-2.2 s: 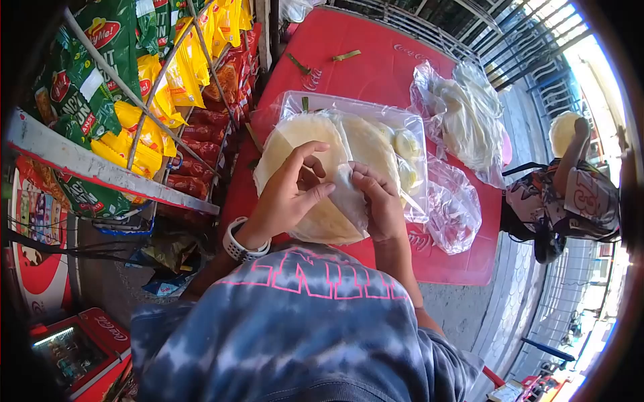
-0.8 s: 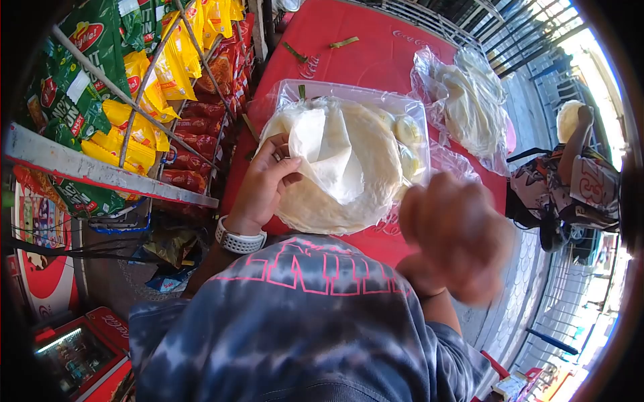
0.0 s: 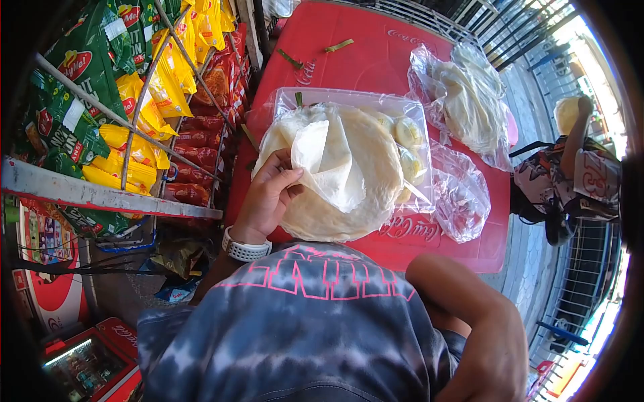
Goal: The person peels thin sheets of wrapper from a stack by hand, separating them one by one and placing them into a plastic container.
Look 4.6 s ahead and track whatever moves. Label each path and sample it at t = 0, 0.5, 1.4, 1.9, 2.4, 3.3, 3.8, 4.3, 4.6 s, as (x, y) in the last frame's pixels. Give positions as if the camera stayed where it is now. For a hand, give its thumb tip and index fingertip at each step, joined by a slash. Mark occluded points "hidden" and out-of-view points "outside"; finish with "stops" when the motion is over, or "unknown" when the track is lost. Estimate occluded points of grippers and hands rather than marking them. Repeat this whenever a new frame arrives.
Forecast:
thin pale wrapper sheet: (328, 161) (308, 148) (380, 174) (326, 149) (326, 140) (322, 136) (323, 132) stops
left hand: (297, 168)/(297, 153) (307, 167)/(308, 161) (300, 207)/(321, 191) (273, 154)/(282, 138) (281, 167)/(286, 157) (281, 157)/(286, 151) (290, 162)/(296, 155) stops

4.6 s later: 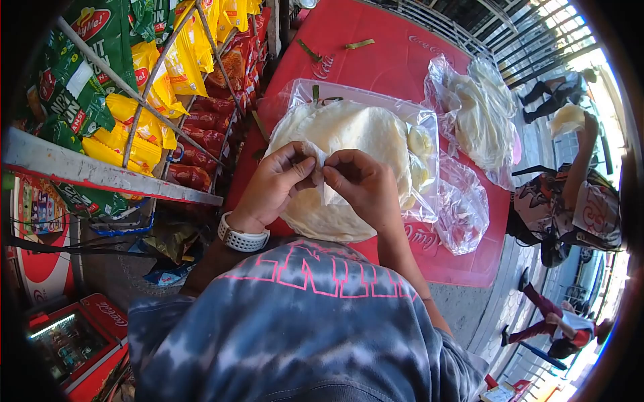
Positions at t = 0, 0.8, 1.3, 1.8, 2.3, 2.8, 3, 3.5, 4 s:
left hand: (309, 158)/(315, 155) (316, 160)/(322, 157) (318, 168)/(320, 151) (319, 169)/(321, 154) (319, 170)/(323, 152) (324, 172)/(326, 152) (320, 171)/(323, 152) (315, 167)/(319, 149) (311, 164)/(315, 146)
right hand: (327, 173)/(329, 164) (331, 175)/(329, 167) (330, 171)/(331, 165) (326, 173)/(328, 165) (332, 170)/(335, 162) (331, 170)/(340, 158) (333, 171)/(346, 162) (334, 169)/(347, 164) (333, 167)/(330, 157)

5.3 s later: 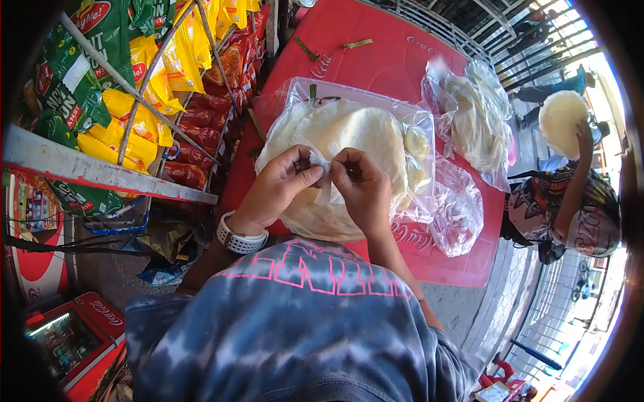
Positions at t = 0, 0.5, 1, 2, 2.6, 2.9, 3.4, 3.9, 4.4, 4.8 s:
thin pale wrapper sheet: (345, 137) (342, 134) (339, 151) (345, 143) (336, 154) (336, 144) (336, 160) (336, 153) (338, 149) (337, 158)
left hand: (318, 167)/(319, 163) (318, 160)/(321, 163) (312, 166)/(319, 164) (322, 160)/(323, 162) (322, 166)/(310, 163) (342, 168)/(329, 154) (328, 167)/(319, 159) (329, 165)/(330, 157) (328, 162)/(328, 150) (321, 164)/(321, 150)
right hand: (334, 166)/(338, 158) (323, 175)/(329, 159) (340, 168)/(348, 157) (335, 153)/(325, 142) (349, 145)/(355, 142) (339, 156)/(337, 154) (356, 152)/(349, 147) (334, 175)/(338, 159) (337, 171)/(344, 164) (353, 160)/(360, 156)

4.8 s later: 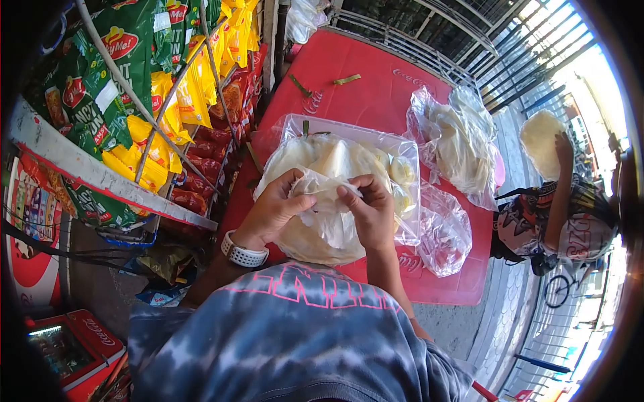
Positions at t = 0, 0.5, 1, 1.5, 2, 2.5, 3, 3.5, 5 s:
thin pale wrapper sheet: (328, 189) (321, 195) (328, 191) (320, 188) (327, 193) (332, 192) (333, 196) (332, 184) (344, 193)
left hand: (314, 194)/(314, 182) (316, 187)/(315, 189) (316, 202)/(309, 202) (325, 201)/(323, 195) (321, 194)/(316, 187) (314, 187)/(303, 191) (330, 195)/(321, 191) (327, 199)/(315, 188) (350, 203)/(333, 185)
right hand: (342, 190)/(348, 186) (332, 185)/(324, 177) (343, 181)/(342, 181) (332, 186)/(326, 181) (350, 186)/(349, 180) (355, 180)/(359, 177) (323, 204)/(328, 191) (350, 192)/(345, 183) (359, 187)/(352, 173)

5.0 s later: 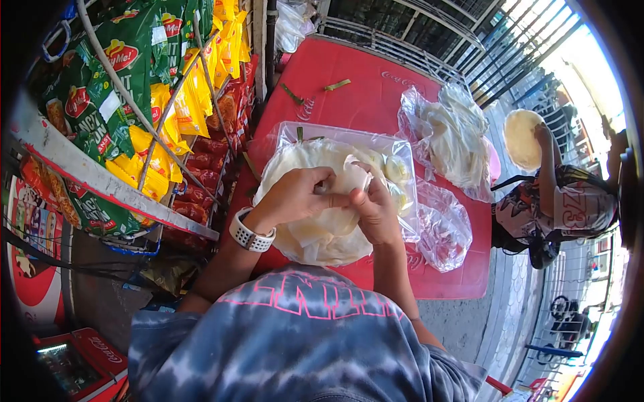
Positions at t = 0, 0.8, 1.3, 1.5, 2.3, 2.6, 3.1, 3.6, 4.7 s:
thin pale wrapper sheet: (340, 191) (340, 193) (343, 195) (340, 195) (333, 187) (334, 183) (331, 185) (331, 191) (338, 176)
left hand: (346, 200)/(329, 185) (343, 176)/(326, 177) (338, 181)/(326, 198) (317, 165)/(318, 182) (327, 149)/(323, 156) (335, 161)/(324, 157) (325, 165)/(308, 162) (338, 164)/(332, 161) (324, 158)/(316, 157)
right hand: (353, 183)/(346, 171) (367, 163)/(364, 154) (341, 183)/(352, 175) (381, 169)/(377, 164) (340, 164)/(356, 152) (358, 158)/(362, 156) (351, 167)/(363, 160) (347, 164)/(348, 150) (381, 154)/(373, 156)

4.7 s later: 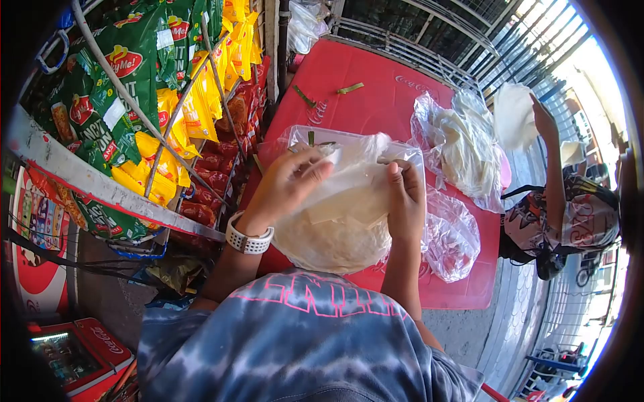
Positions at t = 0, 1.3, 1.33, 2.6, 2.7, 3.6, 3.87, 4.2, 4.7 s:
thin pale wrapper sheet: (347, 186) (330, 182) (330, 178) (319, 182) (317, 181) (289, 174) (289, 166) (338, 160) (356, 165)
thin pale wrapper sheet: hidden hidden hidden (400, 176) (397, 178) (463, 200) (480, 173) (474, 150) (474, 150)
left hand: (334, 168)/(325, 166) (325, 143)/(318, 136) (322, 141)/(314, 135) (280, 167)/(321, 151) (289, 164)/(326, 158) (227, 144)/(242, 139) (275, 151)/(294, 151) (330, 157)/(339, 141) (355, 179)/(344, 126)
right hand: (392, 165)/(383, 167) (351, 204)/(356, 187) (358, 199)/(360, 182) (440, 180)/(406, 159) (434, 173)/(403, 157) (500, 200)/(491, 188) (468, 166)/(469, 163) (347, 206)/(346, 174) (380, 188)/(376, 162)

